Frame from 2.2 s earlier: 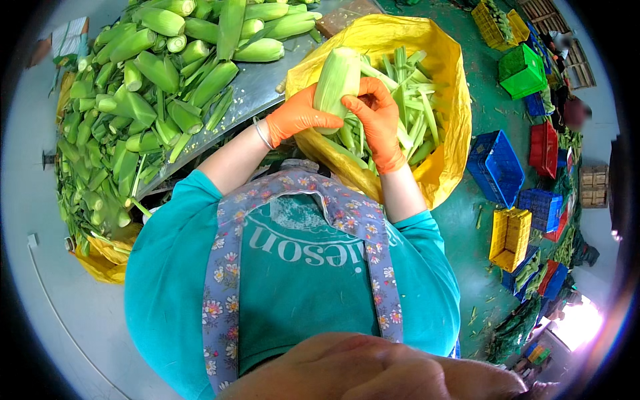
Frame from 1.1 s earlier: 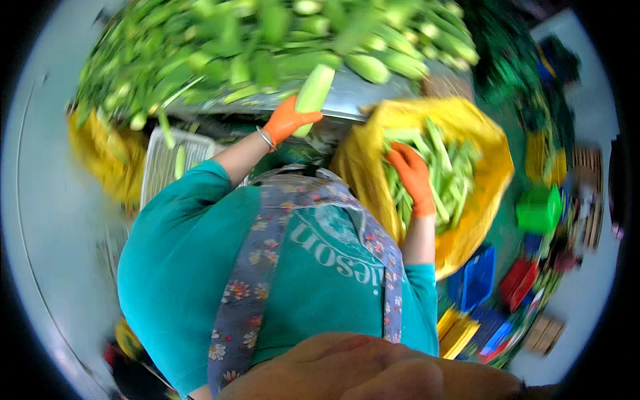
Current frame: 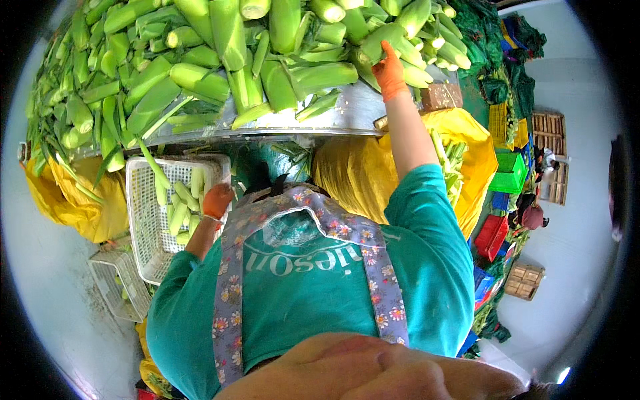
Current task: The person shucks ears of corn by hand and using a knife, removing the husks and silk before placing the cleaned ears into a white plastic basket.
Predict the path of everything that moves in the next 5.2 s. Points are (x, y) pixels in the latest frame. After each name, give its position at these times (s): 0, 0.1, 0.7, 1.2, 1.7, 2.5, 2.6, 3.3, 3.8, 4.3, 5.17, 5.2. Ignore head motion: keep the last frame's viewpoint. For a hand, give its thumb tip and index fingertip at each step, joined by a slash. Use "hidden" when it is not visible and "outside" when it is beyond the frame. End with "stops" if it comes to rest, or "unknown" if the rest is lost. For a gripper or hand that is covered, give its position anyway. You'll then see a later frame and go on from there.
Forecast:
ear of corn with dark green husk: (378, 43) (383, 50) (422, 156) (443, 182) (453, 181) (450, 175) (449, 174) (457, 174) (457, 185) (453, 171) (454, 179) (454, 179)
left hand: (233, 194)/(228, 185) (254, 172)/(250, 151) (407, 181)/(411, 141) (426, 205)/(431, 172) (433, 198)/(440, 162) (430, 184)/(439, 149) (428, 180)/(439, 150) (441, 192)/(446, 162) (458, 173)/(454, 169) (454, 133)/(444, 128) (465, 173)/(462, 158) (464, 174)/(462, 159)
right hand: (383, 43)/(379, 50) (395, 48)/(385, 52) (441, 164)/(454, 150) (462, 179)/(467, 179) (462, 193)/(480, 188) (462, 186)/(470, 186) (462, 183)/(469, 185) (457, 186)/(474, 179) (468, 182)/(459, 183) (476, 192)/(464, 202) (454, 170)/(460, 165) (452, 171)/(460, 166)

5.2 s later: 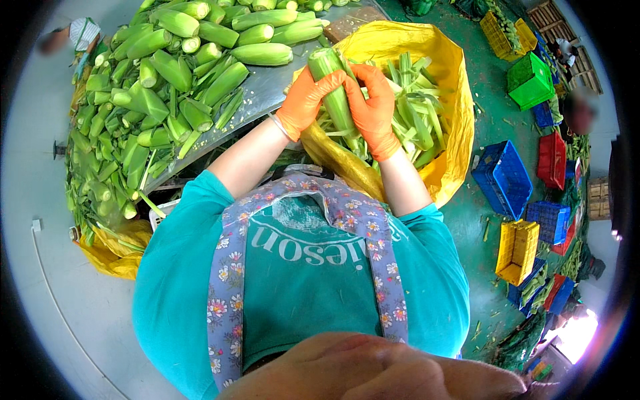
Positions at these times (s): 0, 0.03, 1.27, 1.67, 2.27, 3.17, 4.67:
ear of corn with dark green husk: (334, 90) (334, 90) (342, 88) (281, 57) (337, 94) (294, 67) (229, 178)
left hand: (340, 73)/(343, 62) (340, 75)/(343, 63) (347, 93)/(341, 74) (252, 47)/(264, 45) (351, 90)/(347, 76) (293, 60)/(293, 56) (203, 176)/(218, 175)
right hand: (344, 82)/(348, 71) (344, 83)/(348, 72) (365, 78)/(358, 76) (447, 93)/(443, 88) (352, 82)/(351, 70) (418, 87)/(412, 79) (315, 106)/(313, 101)

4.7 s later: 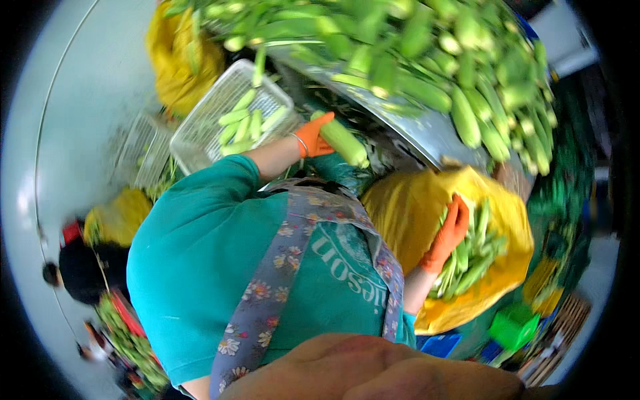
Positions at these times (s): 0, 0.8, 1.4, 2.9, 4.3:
ear of corn with trimmed end: hidden hidden hidden (413, 136) (478, 231)
left hand: (330, 114)/(335, 126) (187, 124)/(197, 122) (308, 104)/(316, 111) (406, 155)/(429, 132) (467, 252)/(480, 236)
right hand: (454, 202)/(455, 195) (348, 127)/(354, 117) (408, 65)/(411, 63) (435, 147)/(442, 143) (483, 240)/(495, 235)

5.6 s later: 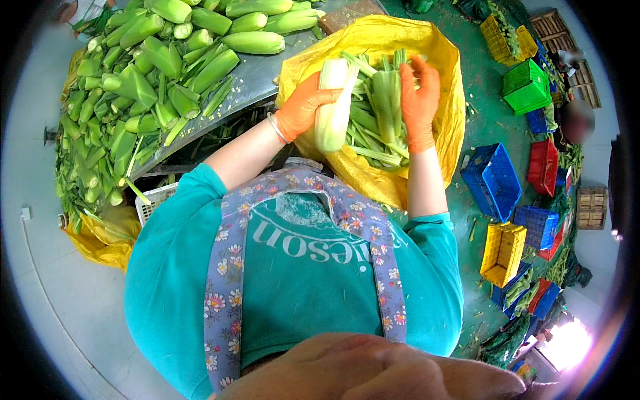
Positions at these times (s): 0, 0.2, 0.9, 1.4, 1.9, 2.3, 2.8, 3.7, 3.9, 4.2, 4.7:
ear of corn with trimmed end: (331, 104) (338, 100) (278, 66) (270, 69) (245, 67) (216, 72) (250, 93) (313, 127) (313, 133) (312, 137) (314, 143)
small metal knife: hidden hidden hidden (298, 46) (298, 46) (307, 69) (314, 57) (352, 125) (336, 129) (338, 135) (343, 141)
left hand: (342, 89)/(352, 79) (355, 99)/(351, 76) (259, 56)/(274, 35) (269, 72)/(284, 46) (234, 65)/(257, 43) (207, 52)/(241, 46) (254, 80)/(281, 76) (328, 135)/(344, 125) (329, 140)/(340, 128) (330, 145)/(338, 138) (329, 152)/(337, 141)
right hand: (400, 69)/(410, 61) (357, 84)/(358, 75) (382, 80)/(387, 70) (283, 74)/(285, 63) (264, 68)/(265, 64) (299, 67)/(317, 71) (311, 53)/(328, 56) (354, 142)/(362, 138) (345, 149)/(351, 143) (341, 147)/(350, 151) (348, 154)/(355, 157)

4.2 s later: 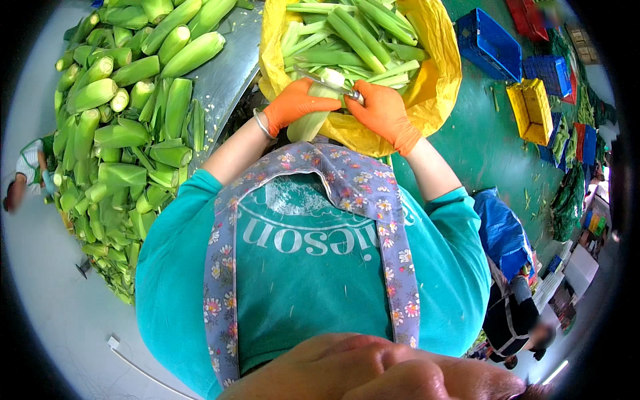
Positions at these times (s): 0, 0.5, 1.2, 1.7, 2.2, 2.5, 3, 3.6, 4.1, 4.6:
ear of corn with trimmed end: (314, 106) (319, 110) (310, 103) (309, 108) (305, 107) (301, 110) (305, 112) (305, 106) (294, 101) (226, 225)
small metal knife: (338, 89) (343, 89) (362, 83) (332, 93) (329, 93) (329, 96) (329, 98) (409, 110) (400, 64) (229, 95)
left hand: (337, 104)/(339, 91) (340, 110)/(338, 94) (329, 99)/(333, 65) (331, 113)/(328, 93) (321, 117)/(324, 91) (322, 121)/(319, 91) (325, 123)/(323, 96) (329, 111)/(316, 81) (309, 109)/(295, 82) (236, 222)/(223, 224)
right hand: (348, 99)/(358, 96) (355, 99)/(363, 97) (376, 100)/(376, 82) (354, 105)/(356, 93) (351, 105)/(351, 92) (353, 111)/(354, 98) (348, 112)/(350, 99) (398, 108)/(400, 104) (392, 70)/(393, 64) (235, 98)/(230, 83)

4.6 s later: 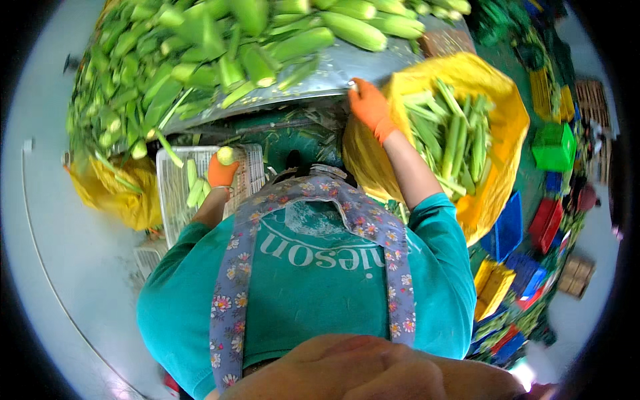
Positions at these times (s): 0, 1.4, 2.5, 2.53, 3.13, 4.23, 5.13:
plump green ear of corn: (354, 31) (374, 61) (427, 132) (428, 131) (435, 151) (436, 99) (185, 230)
left hand: (235, 163)/(223, 154) (345, 120)/(352, 111) (420, 138)/(426, 117) (421, 136)/(426, 117) (441, 107)/(449, 124) (439, 74)/(448, 78) (168, 244)/(171, 230)
right hand: (352, 91)/(356, 79) (374, 74)/(392, 61) (446, 137)/(454, 131) (446, 137)/(455, 131) (446, 142)/(460, 133) (463, 143)/(472, 133) (400, 88)/(403, 78)

